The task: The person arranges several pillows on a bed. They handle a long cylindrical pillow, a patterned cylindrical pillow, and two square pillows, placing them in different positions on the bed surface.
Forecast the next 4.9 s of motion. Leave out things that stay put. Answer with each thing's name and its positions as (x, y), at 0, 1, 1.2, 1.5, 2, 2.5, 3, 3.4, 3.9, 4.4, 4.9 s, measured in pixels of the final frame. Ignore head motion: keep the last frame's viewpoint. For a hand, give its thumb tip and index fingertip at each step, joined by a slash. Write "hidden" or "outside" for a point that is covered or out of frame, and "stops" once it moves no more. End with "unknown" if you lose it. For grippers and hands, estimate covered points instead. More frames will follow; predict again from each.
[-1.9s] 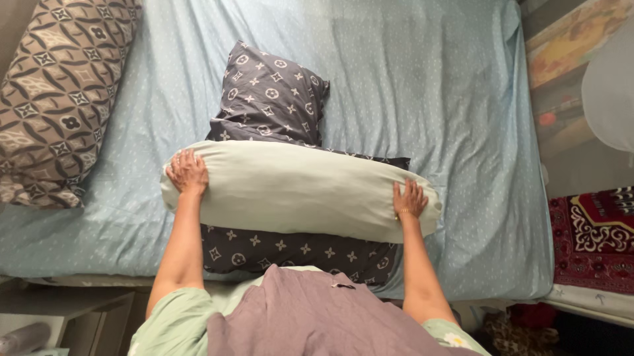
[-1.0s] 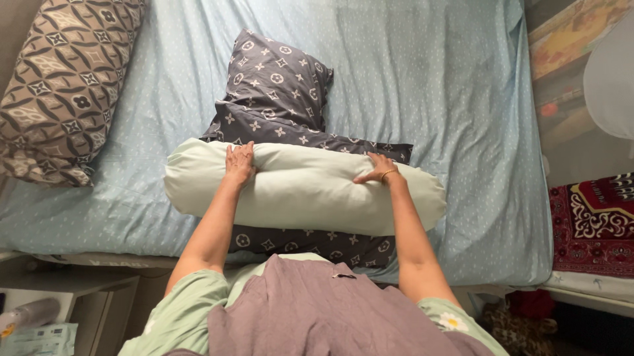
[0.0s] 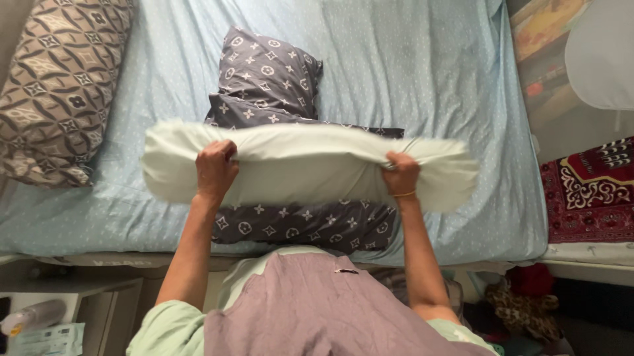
pale green bolster pillow: (309, 166) (308, 154) (307, 157) (300, 158) (303, 159) (302, 167) (305, 194) (304, 185) (304, 207) (308, 217) (303, 219)
left hand: (228, 159)/(230, 155) (256, 162)/(260, 151) (269, 159)/(269, 138) (256, 148)/(239, 126) (230, 118)/(204, 102) (261, 133)/(253, 126) (192, 163)/(185, 162) (259, 142)/(254, 130) (266, 176)/(255, 178) (268, 192)/(263, 184) (265, 193)/(259, 189)
right hand: (380, 161)/(387, 156) (276, 155)/(276, 134) (277, 158)/(275, 138) (329, 162)/(341, 141) (406, 145)/(417, 136) (336, 141)/(343, 140) (395, 180)/(407, 174) (362, 158)/(372, 152) (355, 202)/(371, 183) (364, 223)/(374, 199) (360, 224)/(370, 191)

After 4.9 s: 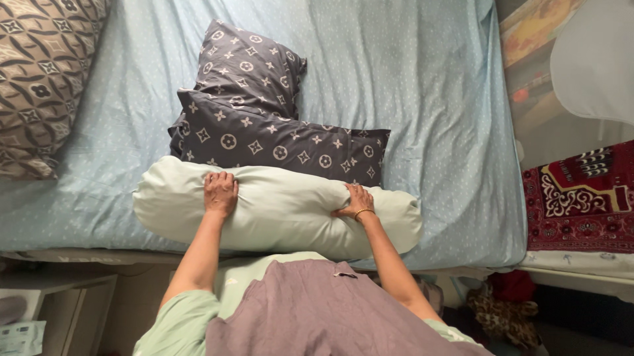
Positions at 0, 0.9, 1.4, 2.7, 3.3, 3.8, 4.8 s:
pale green bolster pillow: (277, 211) (280, 216) (276, 213) (297, 185) (297, 183) (290, 187) (290, 198)
left hand: (238, 184)/(232, 180) (242, 182)/(240, 175) (240, 181)/(235, 177) (261, 180)/(258, 179) (259, 165)/(254, 149) (265, 148)/(261, 134) (285, 161)/(277, 157)
right hand: (335, 216)/(347, 184) (332, 222)/(348, 191) (328, 218)/(345, 192) (368, 209)/(370, 192) (333, 179)/(335, 164) (354, 155)/(349, 145) (305, 166)/(307, 157)

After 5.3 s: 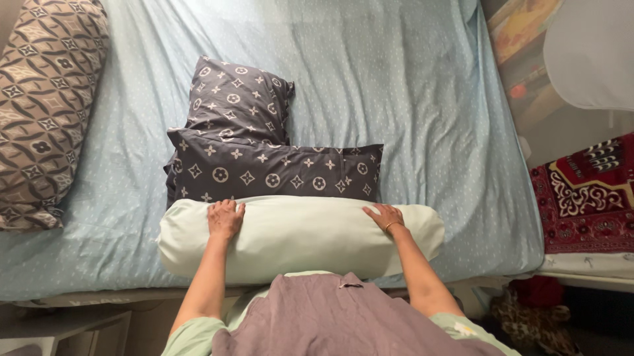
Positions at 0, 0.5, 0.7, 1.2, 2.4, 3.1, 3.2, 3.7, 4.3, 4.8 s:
pale green bolster pillow: (301, 235) (297, 237) (297, 209) (294, 194) (285, 213) (291, 222) (290, 226) (295, 220) (291, 233) (294, 231)
left hand: (243, 205)/(233, 207) (232, 188)/(232, 197) (214, 167)/(213, 174) (254, 198)/(241, 191) (243, 168)/(233, 150) (187, 187)/(176, 186) (192, 188)/(182, 184) (271, 191)/(261, 179) (243, 185)/(234, 171) (232, 192)/(222, 187)
right hand: (362, 208)/(373, 204) (371, 205)/(380, 214) (388, 183)/(398, 195) (373, 206)/(379, 202) (342, 174)/(348, 161) (383, 197)/(393, 188) (378, 192)/(387, 183) (322, 194)/(325, 184) (355, 190)/(360, 180) (355, 197)/(362, 192)

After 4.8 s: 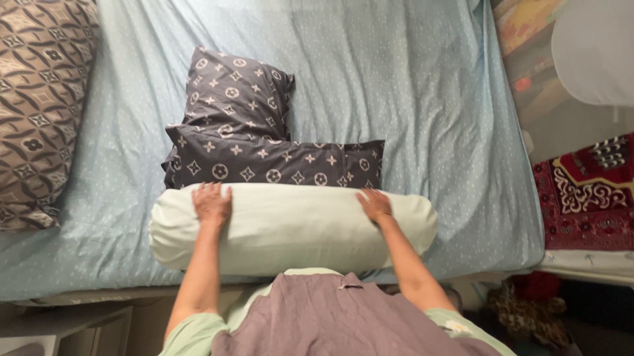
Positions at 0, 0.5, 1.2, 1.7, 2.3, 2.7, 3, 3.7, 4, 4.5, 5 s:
pale green bolster pillow: (293, 227) (293, 237) (299, 188) (289, 198) (291, 211) (292, 218) (294, 226) (295, 234) (283, 220) (282, 180) (289, 188)
left hand: (230, 189)/(220, 184) (243, 204)/(230, 210) (229, 194)/(221, 198) (280, 189)/(272, 169) (191, 182)/(176, 176) (293, 178)/(289, 165) (214, 193)/(210, 193) (238, 199)/(233, 204) (218, 177)/(213, 183) (237, 194)/(224, 186) (265, 182)/(258, 165)
right hand: (355, 194)/(362, 188) (360, 216)/(376, 213) (381, 205)/(390, 201) (311, 194)/(311, 180) (379, 187)/(389, 174) (304, 174)/(300, 165) (356, 184)/(356, 183) (345, 210)/(358, 195) (350, 198)/(359, 189) (346, 196)/(359, 177) (275, 195)/(280, 171)

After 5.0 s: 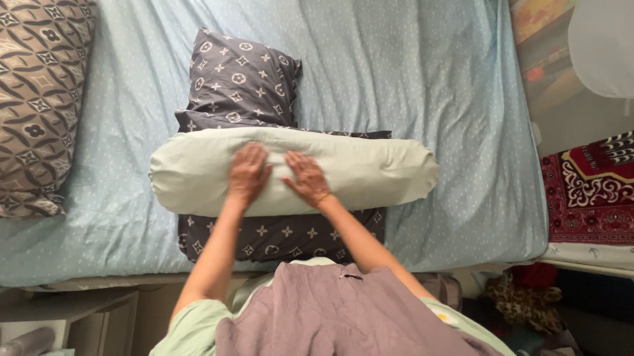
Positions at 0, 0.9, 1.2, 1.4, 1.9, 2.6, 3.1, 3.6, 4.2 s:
pale green bolster pillow: (294, 172) (292, 165) (291, 141) (295, 130) (339, 165) (398, 156) (509, 82) (509, 92) (519, 92)
left hand: (270, 166)/(263, 149) (194, 124)/(189, 123) (256, 81)/(241, 70) (260, 73)/(217, 59) (342, 179)/(328, 187) (411, 135)/(415, 134) (523, 80)/(513, 70) (456, 197)/(444, 188) (427, 224)/(415, 212)
right hand: (281, 178)/(286, 154) (365, 191)/(367, 154) (370, 194)/(377, 187) (394, 189)/(400, 179) (410, 250)/(438, 228) (484, 235)/(479, 230) (584, 115)/(587, 114) (539, 130)/(561, 133) (525, 173)/(548, 160)

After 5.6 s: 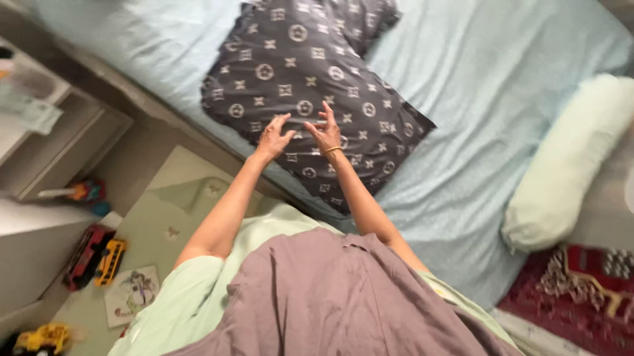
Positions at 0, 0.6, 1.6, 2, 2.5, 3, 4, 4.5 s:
left hand: (289, 133)/(285, 115) (209, 92)/(206, 76) outside outside outside (225, 14)/(239, 8) (266, 35)/(265, 29) (294, 50)/(293, 50)
right hand: (302, 126)/(322, 102) (236, 98)/(254, 81) (211, 42)/(234, 29) (210, 63)/(237, 62) (214, 40)/(241, 39) (222, 27)/(239, 26) (255, 74)/(264, 71) (283, 56)/(288, 54)

